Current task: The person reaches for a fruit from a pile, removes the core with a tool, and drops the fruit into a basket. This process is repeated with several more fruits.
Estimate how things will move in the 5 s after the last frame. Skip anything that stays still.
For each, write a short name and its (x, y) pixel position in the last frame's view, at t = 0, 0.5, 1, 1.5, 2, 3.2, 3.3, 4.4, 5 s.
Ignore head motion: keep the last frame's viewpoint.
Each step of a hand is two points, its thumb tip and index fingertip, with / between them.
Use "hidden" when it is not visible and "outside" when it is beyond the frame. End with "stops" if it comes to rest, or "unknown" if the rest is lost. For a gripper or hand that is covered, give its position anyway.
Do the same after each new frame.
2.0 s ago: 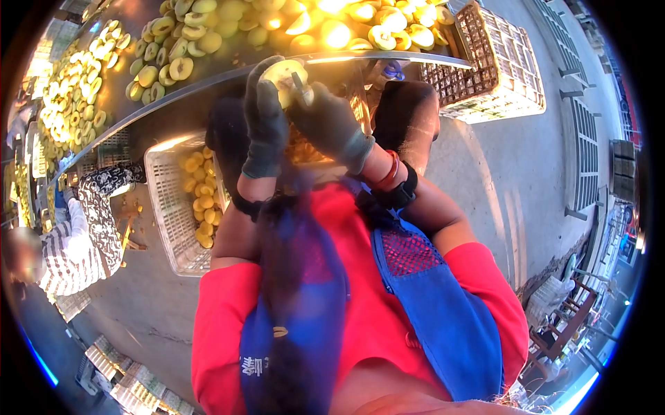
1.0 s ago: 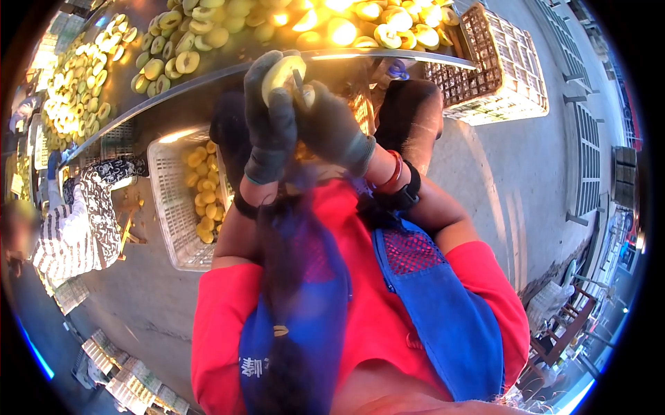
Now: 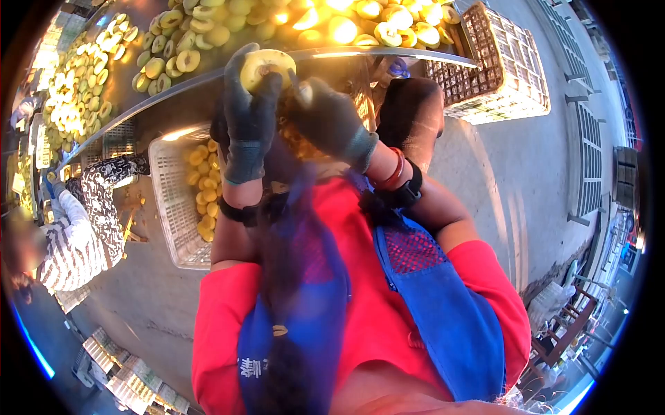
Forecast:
small metal coring knife: (298, 86) (300, 85) (296, 93) (298, 106) (285, 123) (316, 97) (314, 91) (315, 95) (307, 96)
yellow peach half: (268, 71) (286, 71) (285, 76) (294, 88) (251, 89) hidden hidden hidden hidden
yellow peach half: (265, 31) (265, 31) (265, 31) (265, 31) (265, 31) (265, 35) (267, 41) (281, 85) (290, 88)
left hand: (274, 71)/(258, 51) (278, 77)/(276, 51) (277, 79)/(276, 55) (285, 86)/(295, 65) (259, 90)/(247, 70) (255, 28)/(262, 28) (250, 31)/(265, 29) (253, 67)/(288, 64) (251, 68)/(299, 64)
right hand: (289, 112)/(300, 97) (282, 112)/(287, 92) (281, 117)/(279, 100) (294, 141)/(286, 130) (281, 149)/(270, 127) (313, 114)/(319, 107) (311, 107)/(319, 102) (309, 107)/(312, 93) (296, 115)/(297, 100)

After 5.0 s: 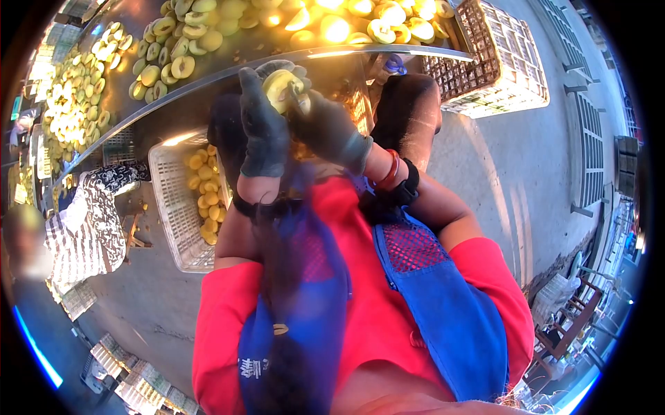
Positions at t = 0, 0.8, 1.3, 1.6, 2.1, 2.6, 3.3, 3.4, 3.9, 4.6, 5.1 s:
small metal coring knife: (299, 98) (296, 114) (282, 137) (300, 125) (312, 111) (308, 96) (294, 83) (292, 86) (287, 99) (303, 111) (305, 97)
yellow peach half: (282, 90) (290, 98) (239, 89) hidden hidden hidden hidden hidden hidden hidden hidden
yellow peach half: hidden hidden hidden hidden hidden (255, 27) (278, 65) (278, 66) (247, 83) hidden hidden
yellow peach half: hidden hidden hidden hidden hidden hidden (239, 47) (239, 47) (239, 47) (249, 45) (257, 44)
left hand: (240, 72)/(289, 66) (250, 73)/(299, 83) (211, 80)/(238, 76) (172, 92)/(165, 94) (255, 20)/(250, 32) (256, 26)/(255, 26) (271, 67)/(267, 50) (272, 70)/(267, 54) (243, 100)/(233, 84) (263, 52)/(244, 45) (242, 53)/(252, 37)
right hand: (289, 117)/(290, 101) (289, 136)/(286, 124) (290, 167)/(280, 155) (293, 143)/(292, 137) (309, 129)/(311, 122) (301, 112)/(302, 104) (280, 104)/(285, 94) (275, 106)/(277, 100) (287, 127)/(286, 126) (300, 130)/(305, 128) (301, 117)/(305, 107)

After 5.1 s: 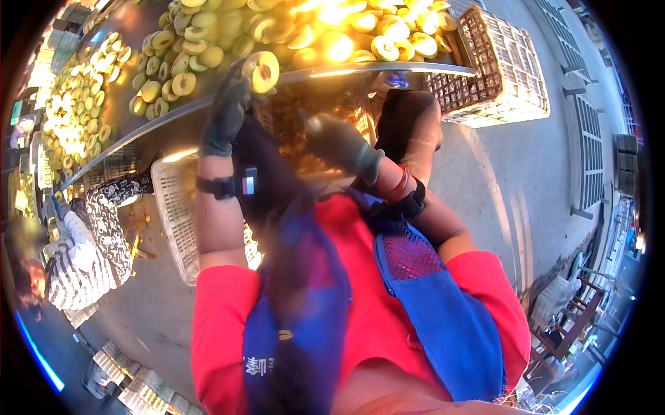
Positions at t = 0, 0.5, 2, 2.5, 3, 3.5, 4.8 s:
small metal coring knife: (310, 121) (303, 116) (302, 140) (301, 153) (294, 161) (299, 143) (301, 104)
yellow peach half: (262, 72) (279, 108) (294, 133) (299, 142) (290, 145) hidden hidden
yellow peach half: (243, 46) (243, 46) (243, 46) (243, 46) (243, 46) (243, 46) (267, 89)
left hand: (247, 80)/(255, 60) (262, 122)/(266, 84) (273, 117)/(288, 109) (274, 118)/(301, 117) (256, 115)/(298, 123) (172, 164)/(169, 164) (260, 84)/(264, 73)
right hand: (306, 142)/(310, 132) (297, 143)/(307, 128) (292, 167)/(286, 155) (302, 186)/(288, 174) (300, 194)/(284, 183) (299, 167)/(294, 158) (293, 131)/(295, 118)

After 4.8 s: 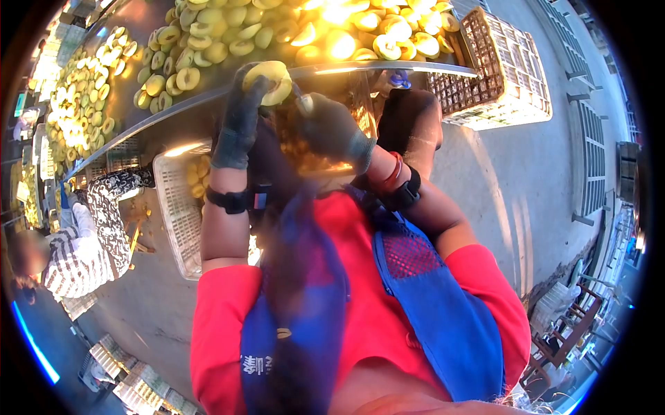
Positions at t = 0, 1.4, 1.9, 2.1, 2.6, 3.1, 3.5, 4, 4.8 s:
small metal coring knife: (301, 99) (304, 132) (303, 138) (301, 138) (305, 149) (306, 133) (312, 137) (313, 131) (299, 102)
yellow peach half: (268, 83) (293, 116) (297, 118) (297, 119) (302, 130) (239, 121) hidden hidden hidden
yellow peach half: (242, 48) (242, 48) (242, 48) (242, 48) (242, 48) (242, 48) (242, 48) (241, 44) (273, 92)
left hand: (261, 78)/(266, 68) (289, 112)/(292, 95) (279, 110)/(296, 99) (278, 108)/(295, 98) (295, 117)/(307, 109) (211, 114)/(236, 104) (170, 142)/(157, 143) (252, 42)/(230, 46) (269, 87)/(270, 72)
right hand: (292, 124)/(295, 112) (303, 157)/(295, 154) (304, 168)/(292, 158) (297, 163)/(290, 154) (302, 176)/(289, 162) (306, 162)/(302, 158) (307, 159)/(310, 157) (308, 151)/(311, 150) (291, 126)/(300, 113)

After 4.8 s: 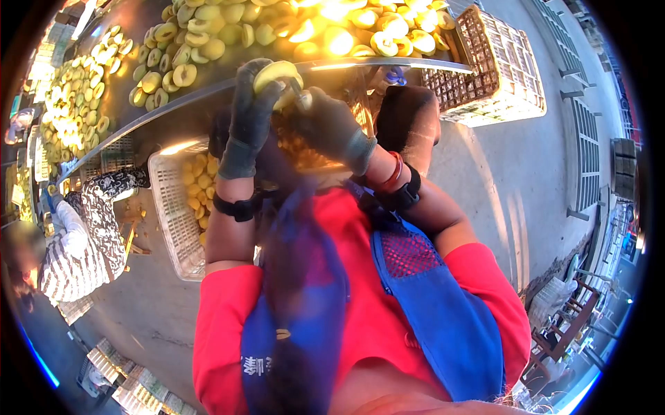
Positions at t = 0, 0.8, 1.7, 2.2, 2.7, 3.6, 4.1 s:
small metal coring knife: (300, 94) (296, 107) (298, 126) (297, 139) (295, 124) (314, 125) (292, 91)
yellow peach half: (279, 80) (284, 101) (301, 120) (300, 128) (216, 126) hidden hidden
left hand: (271, 79)/(272, 64) (264, 95)/(269, 78) (267, 100)/(301, 97) (271, 98)/(307, 104) (183, 118)/(211, 100) (246, 46)/(246, 26) (261, 62)/(268, 52)
right hand: (292, 118)/(301, 106) (286, 135)/(282, 118) (299, 157)/(285, 147) (291, 163)/(289, 150) (290, 152)/(286, 136) (308, 143)/(309, 136) (287, 113)/(293, 102)

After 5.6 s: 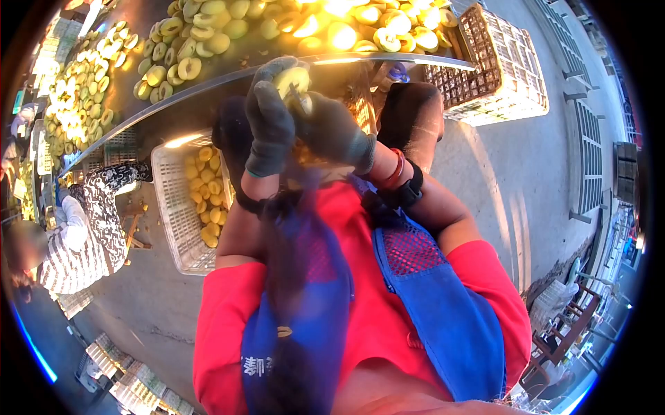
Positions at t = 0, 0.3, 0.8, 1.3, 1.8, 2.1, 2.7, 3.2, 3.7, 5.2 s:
small metal coring knife: (299, 100) (300, 111) (296, 137) (307, 127) (326, 122) (321, 109) (313, 94) (315, 98) (308, 106) (290, 131)
yellow peach half: (292, 84) (296, 96) (292, 110) hidden hidden hidden hidden hidden hidden hidden
yellow peach half: hidden hidden hidden hidden hidden (281, 31) (286, 75) (289, 83) (292, 88) (273, 95)
left hand: (268, 78)/(291, 63) (266, 80)/(300, 77) (275, 95)/(292, 94) (192, 89)/(175, 82) (290, 25)/(292, 9) (286, 34)/(275, 20) (285, 67)/(292, 55) (288, 80)/(286, 63) (289, 87)/(286, 69) (244, 86)/(268, 82)
right hand: (284, 119)/(282, 104) (296, 141)/(287, 133) (300, 157)/(296, 158) (302, 141)/(304, 146) (321, 139)/(322, 137) (316, 125)/(317, 123) (304, 113)/(306, 104) (302, 119)/(294, 115) (299, 134)/(294, 125) (289, 153)/(281, 145)

